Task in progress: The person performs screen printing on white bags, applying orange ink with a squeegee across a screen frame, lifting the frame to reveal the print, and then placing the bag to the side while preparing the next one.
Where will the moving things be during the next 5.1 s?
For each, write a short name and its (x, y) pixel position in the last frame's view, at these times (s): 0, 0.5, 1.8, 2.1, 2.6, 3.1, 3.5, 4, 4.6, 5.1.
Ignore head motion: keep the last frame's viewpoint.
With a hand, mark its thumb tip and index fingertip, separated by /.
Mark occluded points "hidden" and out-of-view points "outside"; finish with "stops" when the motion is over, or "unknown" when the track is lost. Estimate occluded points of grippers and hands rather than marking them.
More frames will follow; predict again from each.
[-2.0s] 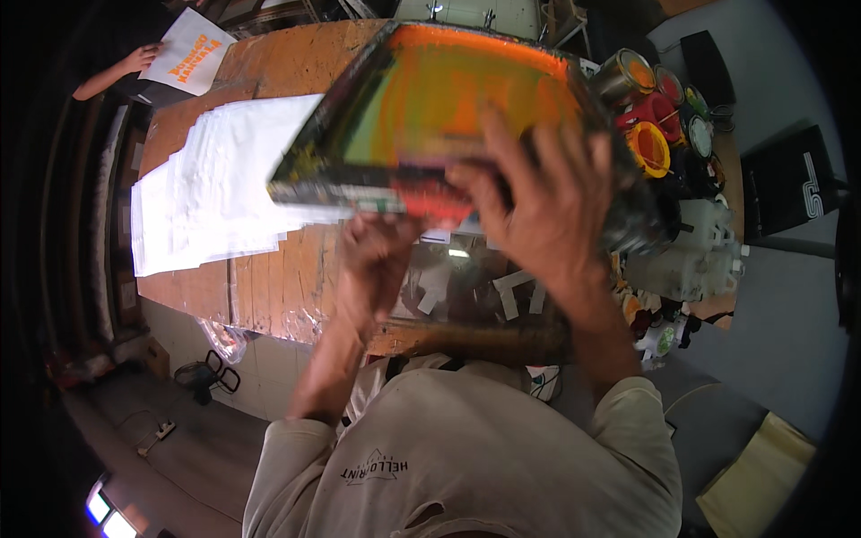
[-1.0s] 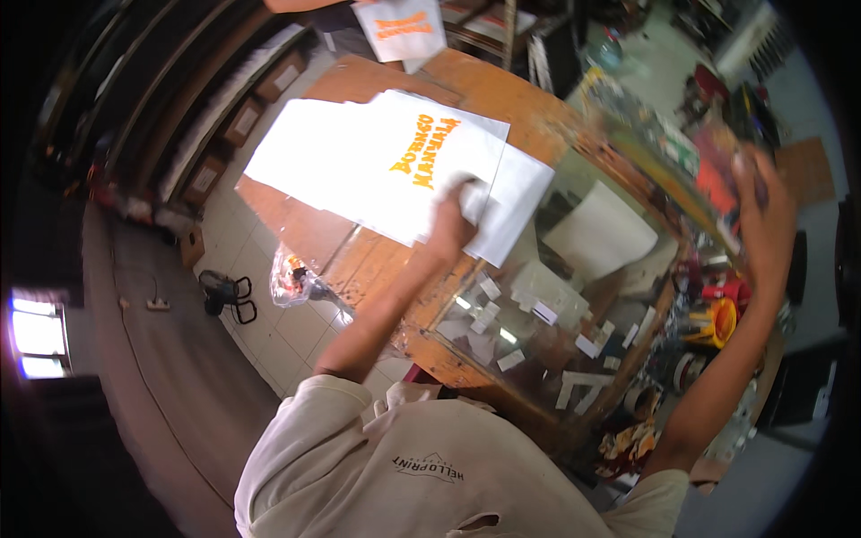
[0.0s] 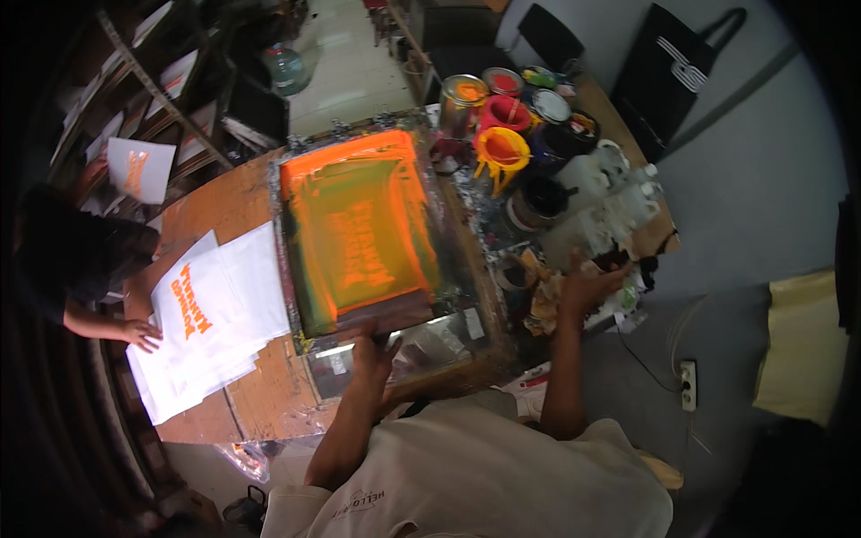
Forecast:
wooden squeegee: (385, 315) (385, 315) (385, 315) (385, 315) (385, 315) (371, 289) (374, 273) (357, 144) (350, 170) (345, 152)
translucent plastic bottle: (599, 235) (549, 229) (466, 198) (568, 249) (595, 229) stops
left hand: (371, 321)/(378, 315) (375, 324)/(380, 322) (382, 322)/(385, 318) (368, 324)/(375, 317) (368, 322)/(374, 316) (331, 331)/(376, 325) (336, 334)/(373, 337) (348, 345)/(371, 346) (357, 348)/(372, 348) (354, 347)/(371, 347)
right hand: (573, 250)/(625, 260) (540, 247)/(582, 229) (461, 207)/(484, 169) (560, 259)/(596, 245) (549, 252)/(586, 241) (377, 296)/(361, 277) (388, 273)/(364, 258) (367, 152)/(345, 138) (356, 178)/(334, 163) (351, 158)/(329, 144)

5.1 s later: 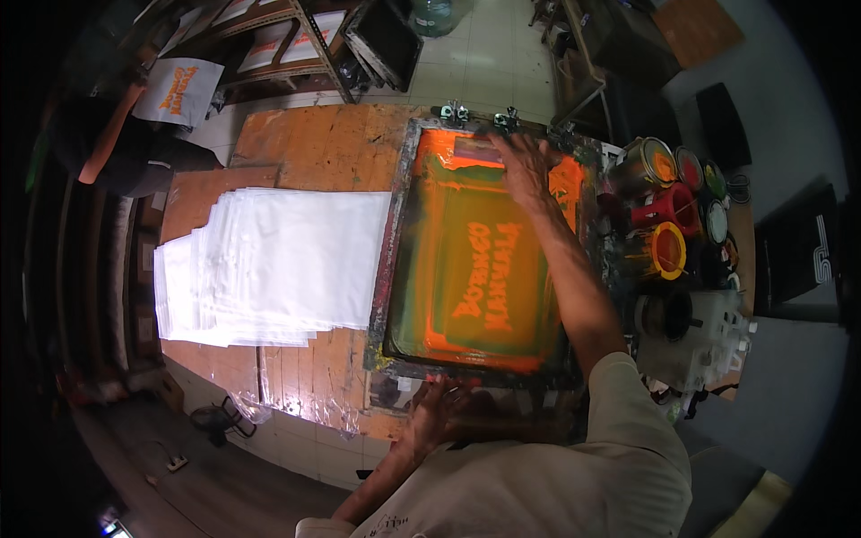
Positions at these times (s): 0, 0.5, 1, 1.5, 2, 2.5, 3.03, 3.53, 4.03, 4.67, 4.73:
wooden squeegee: (504, 151) (492, 141) (522, 149) (530, 164) (512, 160) (483, 139) (482, 137) (487, 141) (482, 171) (493, 308) (491, 332)
left hand: (434, 375)/(451, 381) (432, 375)/(452, 380) (431, 373)/(450, 377) (435, 371)/(452, 372) (441, 370)/(455, 374) (440, 372)/(457, 379) (444, 372)/(458, 373) (445, 374)/(457, 375) (438, 371)/(456, 373) (448, 372)/(461, 364) (449, 374)/(462, 364)
right hand: (507, 159)/(490, 133) (497, 152)/(479, 126) (520, 163)/(510, 135) (533, 178)/(524, 147) (519, 176)/(515, 151) (488, 151)/(476, 131) (487, 144)/(471, 118) (495, 150)/(477, 124) (493, 180)/(471, 153) (494, 312)/(474, 284) (495, 341)/(477, 314)

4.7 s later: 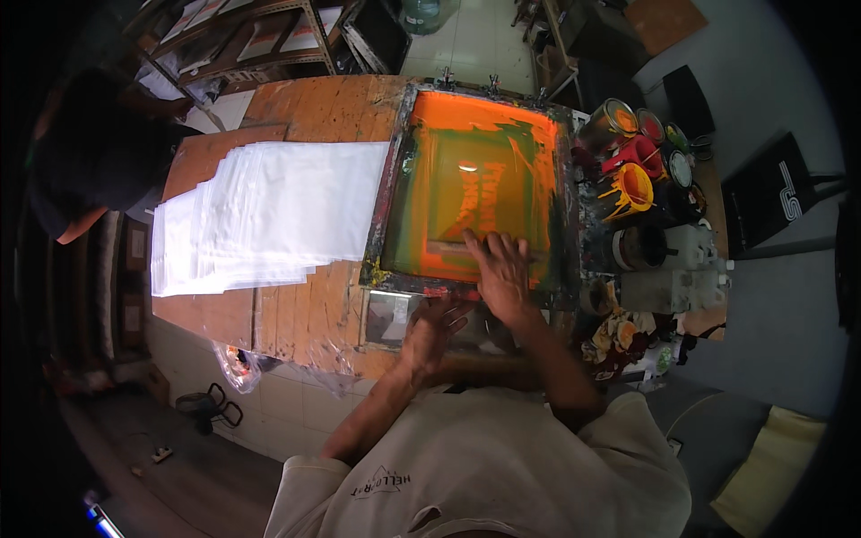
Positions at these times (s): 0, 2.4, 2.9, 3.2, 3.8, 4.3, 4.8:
wooden squeegee: (482, 250) hidden hidden hidden (492, 252) (473, 263) (484, 141)
white bag: (309, 203) (472, 215) (469, 214) (470, 213) hidden hidden hidden
left hand: (444, 295)/(455, 291) (499, 304)/(492, 267) (499, 304)/(491, 267) (502, 304)/(495, 272) (421, 291)/(438, 278) (418, 291)/(434, 296) (423, 294)/(434, 304)

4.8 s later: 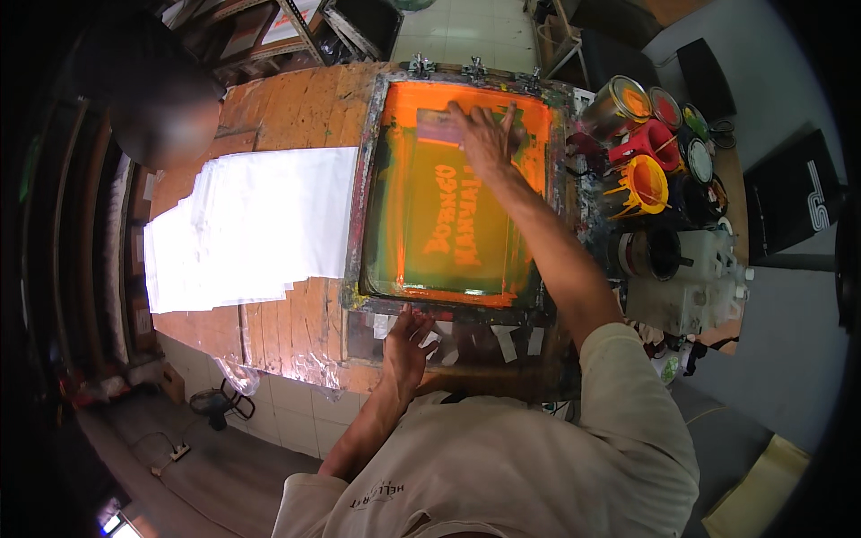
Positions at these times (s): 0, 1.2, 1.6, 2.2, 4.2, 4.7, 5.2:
screen printing frame with orange ink: (457, 195) (373, 112) (490, 72) (446, 58) hidden hidden (596, 121)
wooden squeegee: (467, 129) hidden hidden outside hidden hidden hidden
white bag: hidden (452, 211) (398, 200) (234, 203) stops
white bag: (287, 215) (287, 215) (287, 215) (305, 216) (458, 214) stops
left hand: (403, 307)/(418, 315) (377, 220)/(362, 224) (307, 207)/(309, 212) (343, 264)/(334, 258) (493, 316)/(487, 278) stops
right hand: (468, 134)/(453, 105) outside/(499, 57) outside outside unknown

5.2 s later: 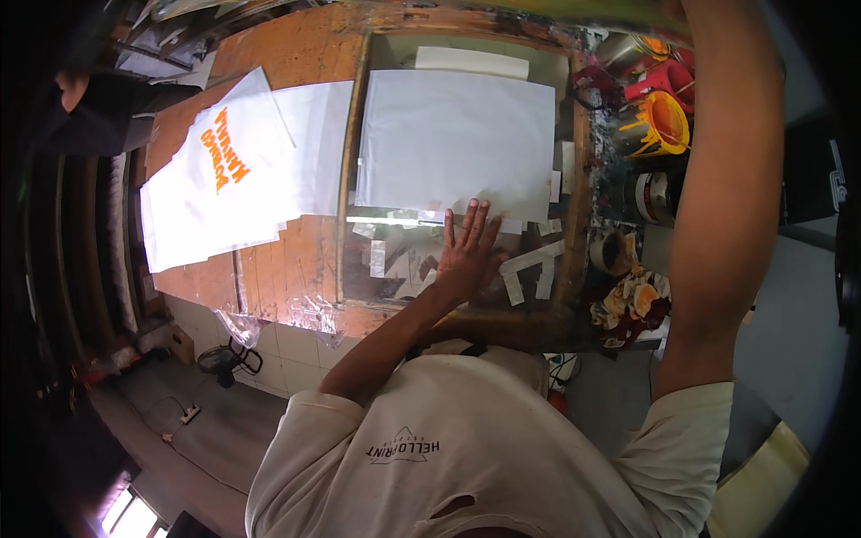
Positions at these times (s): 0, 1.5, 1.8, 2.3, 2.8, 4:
screen printing frame with orange ink: (605, 11) (461, 124) (460, 126) (460, 123) (455, 125) outside
wooden squeegee: hidden (451, 224) (459, 209) (462, 106) (457, 114) hidden
white bag: (457, 145) hidden hidden hidden hidden (395, 122)
left hand: (506, 255)/(499, 216) (410, 247)/(425, 246) (409, 242)/(424, 239) (406, 248)/(420, 250) (411, 255)/(422, 254) (309, 145)/(306, 149)
right hand: outside (460, 229)/(440, 193) (459, 213)/(443, 179) (464, 109)/(445, 80) (464, 134)/(450, 90) outside

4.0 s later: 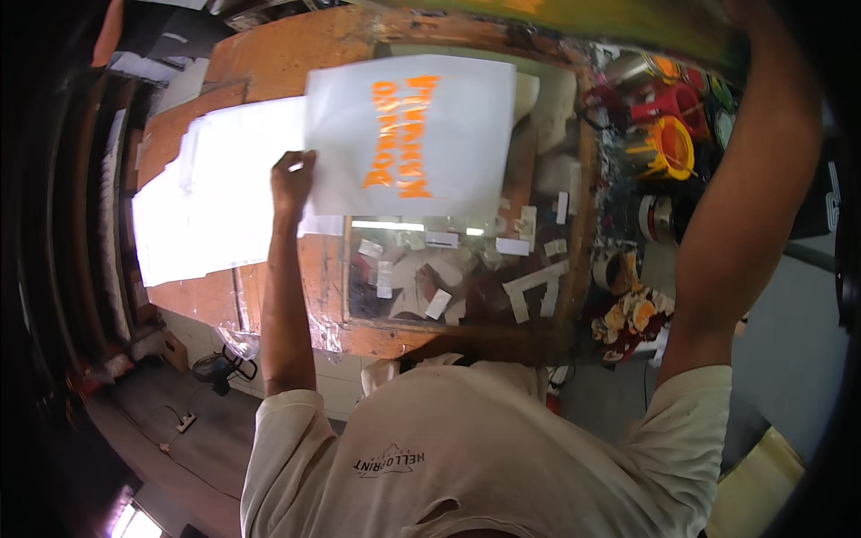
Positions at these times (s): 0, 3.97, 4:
screen printing frame with orange ink: (619, 20) (474, 144) (474, 143)
white bag: (408, 137) (182, 151) (182, 151)
left hand: (313, 154)/(309, 158) (412, 257)/(432, 260) (412, 256)/(432, 259)

